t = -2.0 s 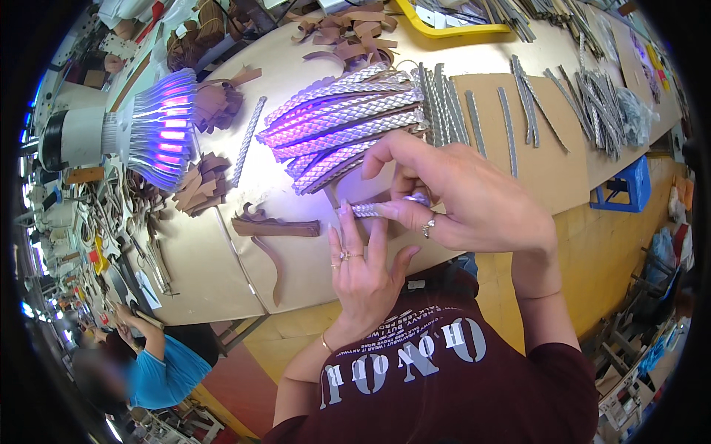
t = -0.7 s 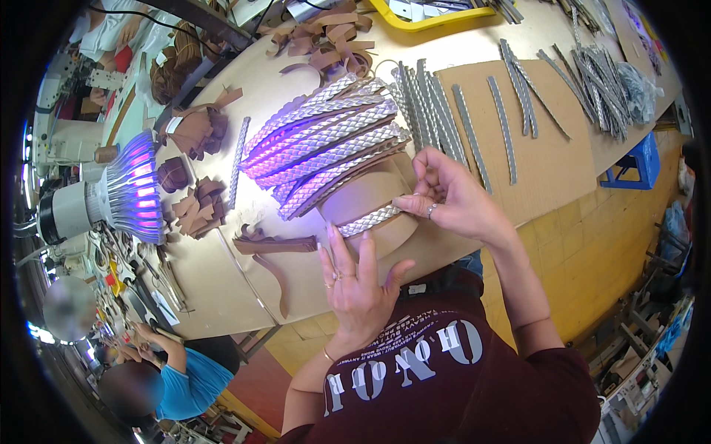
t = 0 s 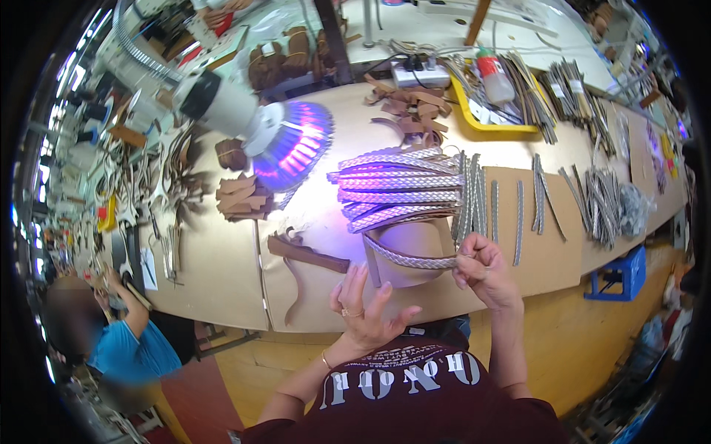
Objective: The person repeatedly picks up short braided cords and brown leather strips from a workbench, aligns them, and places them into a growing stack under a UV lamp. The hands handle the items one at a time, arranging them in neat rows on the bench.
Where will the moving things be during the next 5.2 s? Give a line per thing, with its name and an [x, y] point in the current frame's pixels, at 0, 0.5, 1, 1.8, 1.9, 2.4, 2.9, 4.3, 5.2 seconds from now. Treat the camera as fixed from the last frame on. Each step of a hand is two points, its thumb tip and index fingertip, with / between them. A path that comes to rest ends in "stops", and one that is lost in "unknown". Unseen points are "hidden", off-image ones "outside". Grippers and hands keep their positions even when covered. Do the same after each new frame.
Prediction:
silver braided cord with leather backing: [409, 261] [418, 183] [399, 179] stops
brown leather strip: hidden hidden hidden [231, 266] [231, 273] [388, 276] [408, 241] stops
brown leather strip: [298, 289] [298, 289] [298, 289] [298, 289] [298, 289] [298, 289] [298, 289] [418, 269] [414, 263]
left hand: [418, 309]/[383, 280] [438, 221]/[402, 164] [277, 243]/[269, 232] [227, 281]/[223, 283] [227, 281]/[223, 278] [353, 268]/[351, 262] [361, 253]/[354, 247] [368, 274]/[363, 257] [315, 271]/[312, 262]
right hand: [456, 260]/[465, 255] [461, 178]/[473, 168] [369, 277]/[375, 264] [302, 284]/[298, 237] [303, 286]/[286, 232] [449, 296]/[431, 250] [455, 233]/[465, 214] [457, 262]/[457, 253] [505, 221]/[510, 218]

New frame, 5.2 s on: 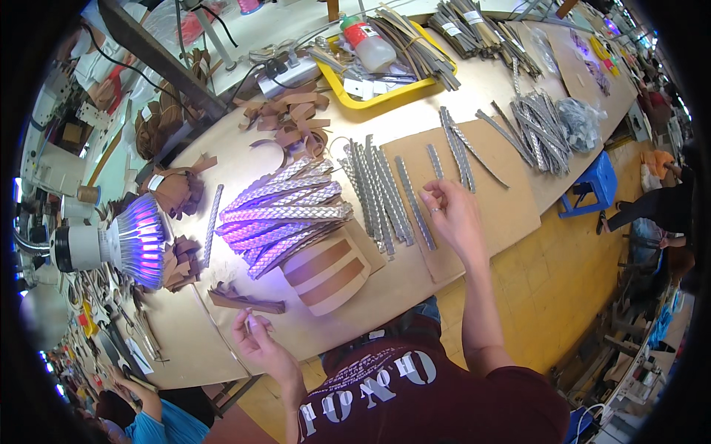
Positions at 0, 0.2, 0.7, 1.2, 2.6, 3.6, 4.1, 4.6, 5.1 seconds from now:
silver braided cord: [414, 202] [414, 202] [401, 174] [394, 177] [474, 221] [244, 254] [222, 290] [304, 277] [287, 284]
left hand: [251, 318]/[246, 310] [251, 320]/[244, 312] [305, 304]/[297, 295] [315, 295]/[308, 288] [391, 282]/[386, 257] [230, 271]/[209, 237] [241, 276]/[232, 253] [314, 308]/[292, 295] [336, 300]/[311, 280]
right hand: [426, 194]/[433, 189] [403, 190]/[409, 181] [379, 171]/[386, 152] [381, 160]/[392, 158] [511, 169]/[512, 166] [340, 176]/[342, 164] [355, 183]/[404, 129] [334, 263]/[342, 261] [310, 270]/[313, 261]

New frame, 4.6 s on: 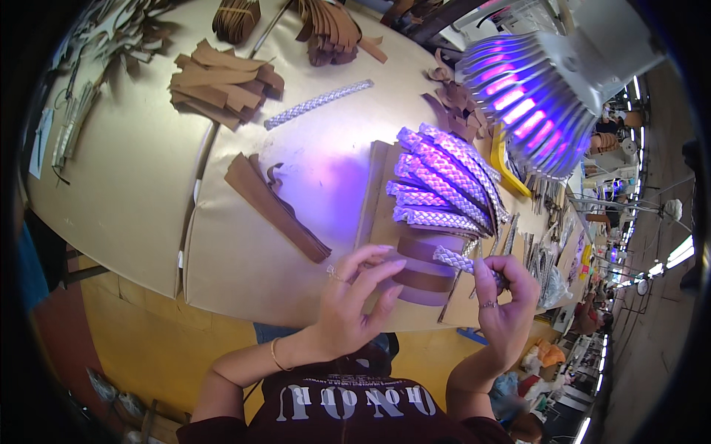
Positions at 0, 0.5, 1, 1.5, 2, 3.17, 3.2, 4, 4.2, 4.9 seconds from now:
silver braided cord: [467, 264] [433, 257] [434, 255] [435, 254] [436, 254] [435, 258] [436, 258] [434, 254] stops
left hand: [396, 288]/[398, 262] [406, 291]/[404, 258] [405, 295]/[407, 261] [405, 296]/[409, 260] [408, 302]/[410, 262] [407, 293]/[409, 251] [408, 295]/[411, 252] [405, 316]/[419, 260] [407, 315]/[415, 260] [413, 312]/[418, 257]
right hand: [473, 267]/[479, 270] [436, 254]/[449, 249] [437, 250]/[458, 256] [439, 248]/[462, 256] [434, 250]/[462, 253] [446, 258]/[462, 255] [444, 259]/[461, 256] [454, 252]/[455, 266] [469, 250]/[465, 263] [464, 250]/[456, 259]

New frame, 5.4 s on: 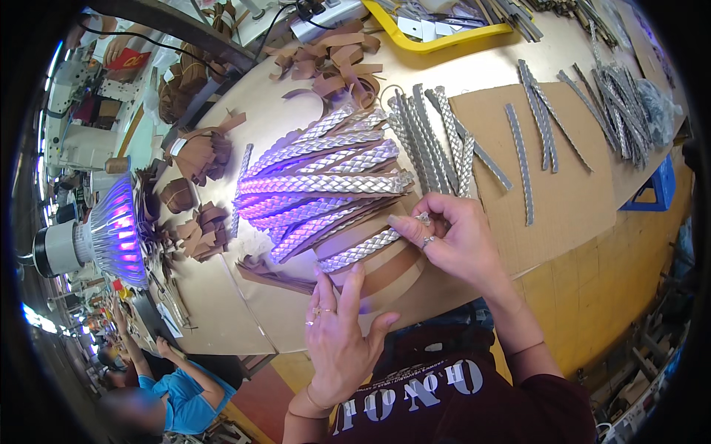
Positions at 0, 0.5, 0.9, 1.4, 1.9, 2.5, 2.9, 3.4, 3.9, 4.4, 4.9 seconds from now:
brown leather strip: [364, 251] [362, 257] [363, 261] [383, 234] [371, 276] [350, 274] [323, 185] hidden hidden hidden hidden
brown leather strip: [387, 272] [387, 272] [387, 272] [387, 272] [387, 272] [387, 272] [387, 272] [387, 272] [387, 272] [368, 244] [359, 252]
silver braided cord: [373, 243] [371, 250] [370, 254] [383, 231] [369, 273] [349, 270] [318, 184] hidden hidden hidden hidden
left hand: [398, 311]/[356, 265] [400, 317]/[354, 270] [404, 316]/[358, 272] [403, 293]/[365, 255] [357, 341]/[307, 315] [324, 287]/[310, 278] [309, 217]/[268, 162] [250, 276]/[235, 260] [420, 340]/[390, 295] [421, 304]/[382, 255] [418, 311]/[401, 292]
right hand: [395, 224]/[417, 230] [390, 229]/[411, 232] [391, 227]/[415, 225] [453, 176]/[434, 181] [434, 229]/[427, 210] [391, 243]/[400, 215] [378, 128]/[395, 117] [446, 187]/[453, 181] [511, 173]/[518, 173] [515, 163]/[520, 164] [458, 153]/[468, 153]

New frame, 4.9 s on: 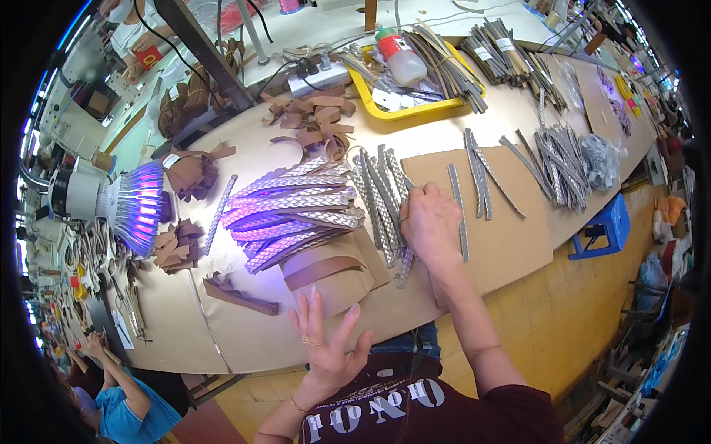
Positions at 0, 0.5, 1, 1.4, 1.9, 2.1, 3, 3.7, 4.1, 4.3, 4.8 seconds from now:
silver braided cord: [400, 189] [442, 178] [325, 335] [248, 269] [241, 249] [242, 244] [258, 232] [285, 280] [289, 284] [294, 282] [297, 282]
left hand: [367, 331]/[352, 309] [353, 337]/[349, 324] [316, 311]/[290, 253] [228, 263]/[188, 241] [215, 248]/[201, 222] [213, 242]/[202, 215] [238, 236]/[232, 213] [338, 324]/[305, 295] [360, 324]/[324, 288] [360, 325]/[325, 287] unknown
right hand: [407, 204]/[415, 204] [438, 188]/[441, 187] [358, 329]/[352, 336] [338, 287]/[343, 270] [337, 255]/[334, 244] [342, 249]/[336, 243] [362, 226]/[355, 199] [317, 275]/[324, 265] [316, 281]/[317, 259] [319, 275]/[321, 255] [321, 276]/[328, 260]

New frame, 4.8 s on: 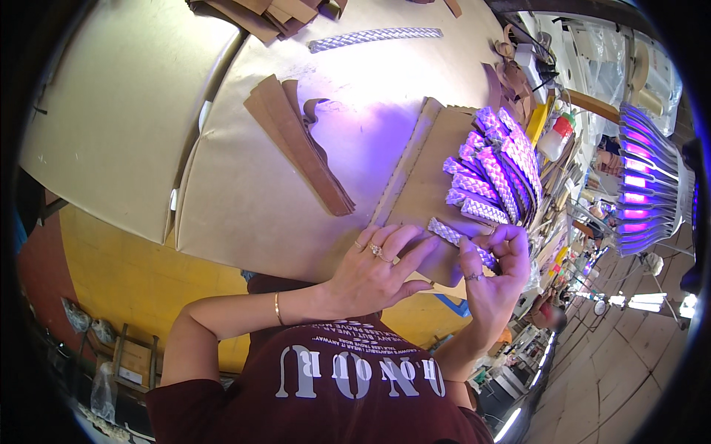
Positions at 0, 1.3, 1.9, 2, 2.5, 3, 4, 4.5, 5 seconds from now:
brown leather strip: [458, 243] [458, 244] [438, 234] [436, 233] [429, 236] [446, 244] [436, 235] [435, 236] [414, 229]
silver braided cord: [462, 242] [468, 246] [449, 235] [447, 233] [436, 236] [453, 245] [447, 238] [446, 238] [424, 232]
right hand: [463, 243]/[486, 242] [487, 252]/[497, 253] [465, 237]/[470, 238] [464, 234]/[465, 237] [459, 243]/[454, 240] [479, 253]/[491, 237] [460, 243]/[470, 245] [458, 240]/[467, 244] [444, 232]/[438, 230]

